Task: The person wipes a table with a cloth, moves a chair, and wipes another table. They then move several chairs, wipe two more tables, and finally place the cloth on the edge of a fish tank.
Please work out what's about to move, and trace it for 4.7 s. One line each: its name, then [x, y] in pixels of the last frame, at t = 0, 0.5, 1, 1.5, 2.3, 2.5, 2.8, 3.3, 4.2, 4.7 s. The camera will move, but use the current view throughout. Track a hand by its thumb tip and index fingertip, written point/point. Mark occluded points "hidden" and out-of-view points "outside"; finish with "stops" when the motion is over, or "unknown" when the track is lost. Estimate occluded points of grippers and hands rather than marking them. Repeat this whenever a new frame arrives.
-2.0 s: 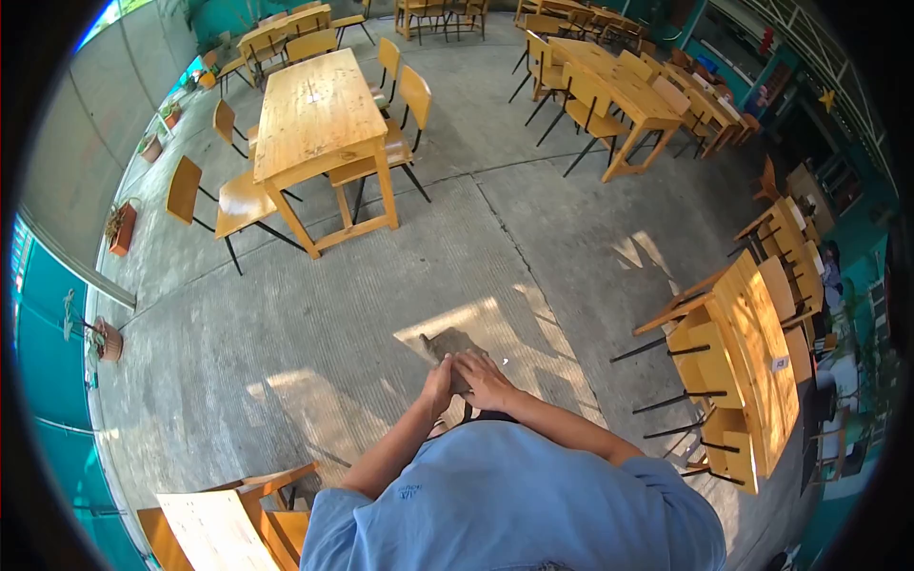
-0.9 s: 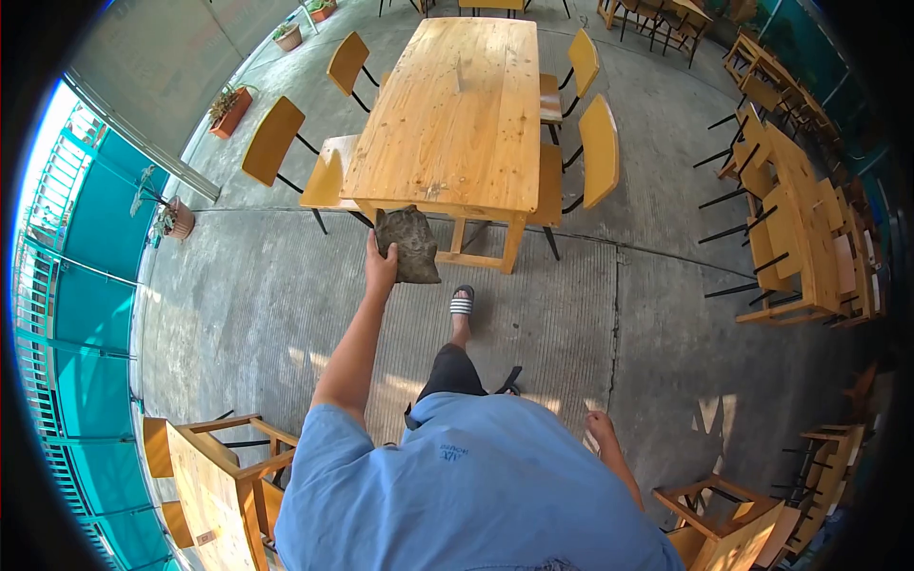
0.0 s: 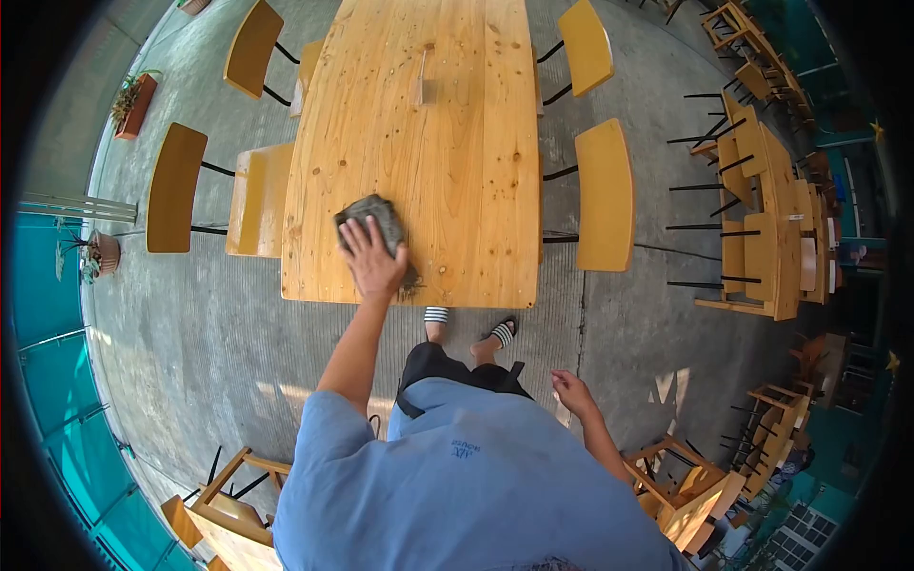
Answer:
gray cleaning cloth: [373, 233] [485, 241] [499, 170] [505, 25] [492, 99] [481, 169] [460, 207] [378, 256] [319, 229] [290, 216]
left hand: [400, 240]/[368, 213] [464, 230]/[449, 208] [446, 150]/[423, 140] [456, 144]/[424, 132] [457, 144]/[423, 135] [422, 182]/[407, 176] [359, 411]/[359, 409] [380, 471]/[389, 469] [201, 392]/[207, 395] [145, 340]/[150, 346]
right hand: [555, 375]/[555, 369] [492, 285]/[510, 244] [478, 195]/[487, 158] [489, 35]/[498, 16] [476, 120]/[484, 89] [464, 198]/[472, 158] [432, 225]/[457, 189] [347, 270]/[375, 237] unknown

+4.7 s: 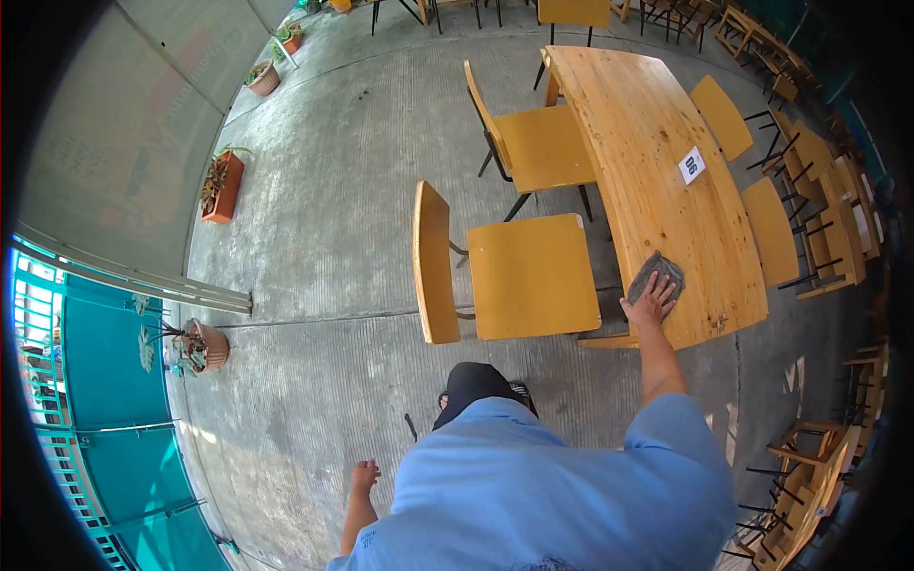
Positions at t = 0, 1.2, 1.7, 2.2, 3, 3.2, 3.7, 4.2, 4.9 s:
gray cleaning cloth: [657, 281] [652, 264] [621, 193] [625, 191] [538, 4] [577, 31] [564, 36] [626, 123] [698, 131]
left hand: [371, 455]/[375, 461] [305, 233]/[301, 241] [348, 131]/[345, 138] [379, 103]/[373, 108] [448, 43]/[442, 48] [453, 38]/[445, 42] [521, 26]/[519, 29] [592, 53]/[606, 49] [587, 57]/[607, 56]
right hand: [626, 299]/[660, 269] [634, 246]/[657, 256] [604, 178]/[626, 191] [611, 177]/[632, 192] [536, 1]/[541, 16] [567, 27]/[577, 37] [547, 34]/[565, 33] [616, 115]/[626, 127] [693, 122]/[703, 135]

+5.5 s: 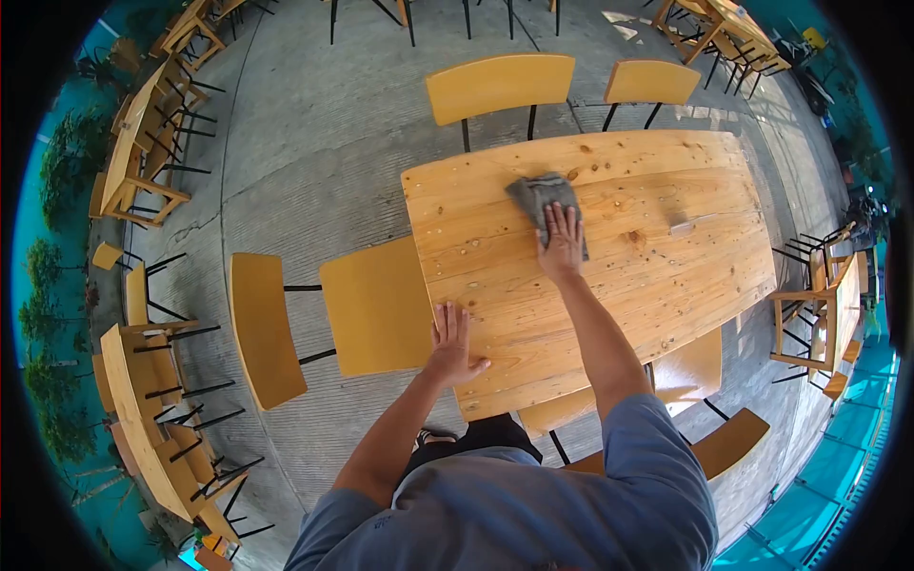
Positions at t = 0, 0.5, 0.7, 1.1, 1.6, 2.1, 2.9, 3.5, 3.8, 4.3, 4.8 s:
gray cleaning cloth: [548, 208] [374, 416] [324, 441] [352, 426] [273, 428] [222, 425] [156, 430] [120, 430] [105, 389] [121, 399] [109, 360]
left hand: [487, 358]/[462, 308] [392, 440]/[386, 430] [359, 488]/[359, 488] [371, 551]/[371, 553] [332, 532]/[333, 530] [244, 510]/[255, 509] [158, 433]/[166, 429] [122, 440]/[129, 430] [137, 445]/[140, 441] [134, 437]/[137, 435] [129, 427]/[130, 432]
right hand: [539, 227]/[550, 202] [385, 422]/[389, 402] [338, 453]/[351, 437] [352, 429]/[356, 411] [340, 457]/[339, 436] [217, 420]/[219, 408] [157, 440]/[151, 428] [125, 430]/[119, 423] [109, 388]/[101, 382] [126, 404]/[121, 403] [113, 372]/[108, 365]

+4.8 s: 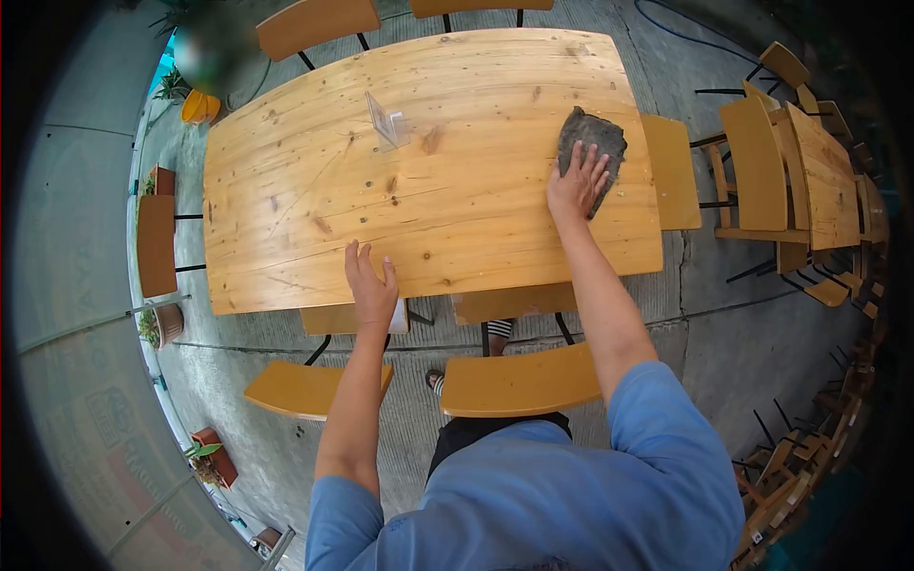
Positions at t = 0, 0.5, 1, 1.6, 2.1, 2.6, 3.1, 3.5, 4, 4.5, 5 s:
gray cleaning cloth: [590, 157] [546, 60] [487, 174] [497, 205] [236, 251] [344, 87] [206, 260] [281, 284] [503, 406] [589, 476] [626, 485]
left hand: [386, 254]/[370, 243] [407, 231]/[371, 217] [405, 232]/[369, 218] [387, 238]/[350, 226] [214, 305]/[217, 311] [218, 298]/[225, 312] [218, 301]/[228, 313] [216, 301]/[227, 311] [371, 409]/[401, 400] [591, 472]/[569, 472] [639, 487]/[608, 471]
right hand: [551, 158]/[574, 136] [534, 75]/[536, 53] [496, 214]/[478, 176] [468, 223]/[486, 194] [238, 277]/[229, 253] [327, 100]/[341, 77] [221, 278]/[204, 266] [302, 309]/[278, 284] [502, 433]/[516, 413] [578, 539]/[577, 536] [566, 550]/[559, 548]

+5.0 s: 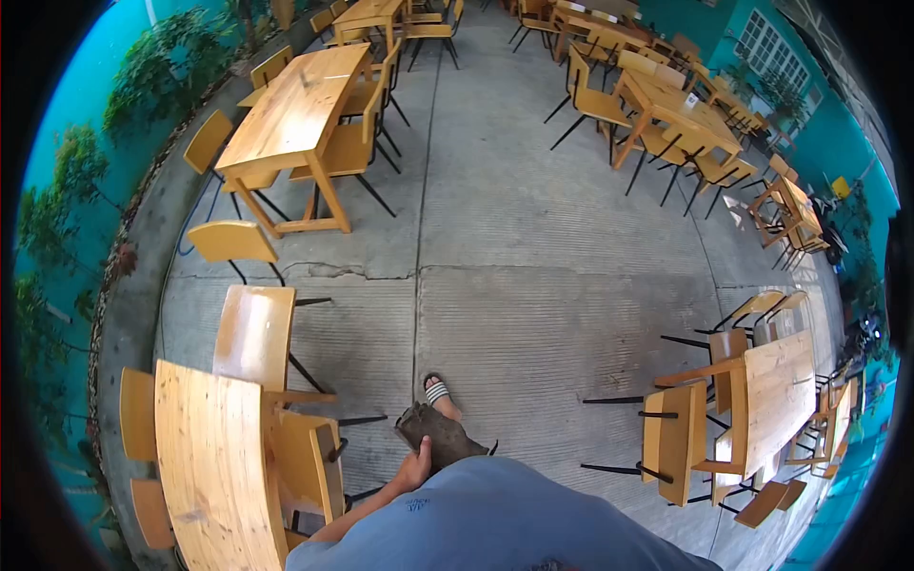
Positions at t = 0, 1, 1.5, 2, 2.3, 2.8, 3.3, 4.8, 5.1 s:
gray cleaning cloth: [440, 435] [372, 299] [381, 228] [341, 147] [342, 94] [315, 103] [362, 24] [318, 57] [329, 61]
left hand: [425, 432]/[425, 451] [373, 285]/[376, 311] [374, 220]/[384, 250] [342, 144]/[360, 151] [339, 94]/[350, 101] [295, 116]/[310, 119] [322, 85]/[326, 91] [322, 81]/[311, 85] [322, 79]/[311, 85]
right hand: [563, 480]/[566, 482] [539, 284]/[541, 289] [530, 216]/[526, 223] [470, 125]/[472, 132] [369, 71]/[352, 60] [323, 102]/[311, 104] [365, 28]/[361, 25] [323, 60]/[318, 57] [332, 66]/[329, 63]

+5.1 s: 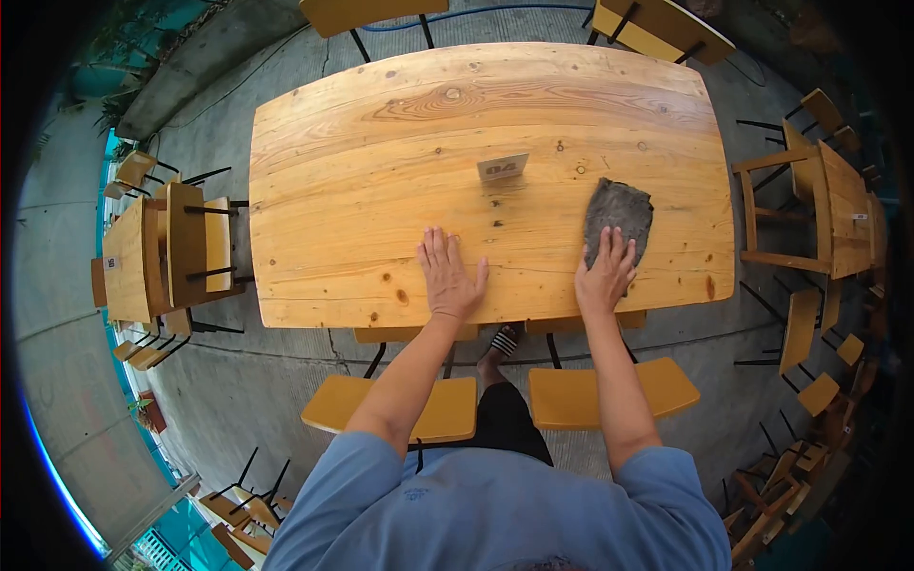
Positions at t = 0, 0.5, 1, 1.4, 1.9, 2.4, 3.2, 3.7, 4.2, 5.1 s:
gray cleaning cloth: [617, 224] [404, 258] [256, 206] [313, 127] [334, 184] [337, 322] outside outside outside [720, 520]
left hand: [481, 256]/[449, 230] [444, 298]/[450, 266] [293, 206]/[267, 182] [354, 132]/[328, 104] [364, 203]/[347, 174] [348, 334]/[347, 324] outside outside outside [716, 523]/[708, 520]
right hand: [586, 247]/[609, 226] [406, 326]/[404, 282] [438, 337]/[446, 314] [475, 300]/[509, 271] [482, 308]/[512, 278] [477, 521]/[483, 503] outside outside outside [720, 526]/[721, 518]

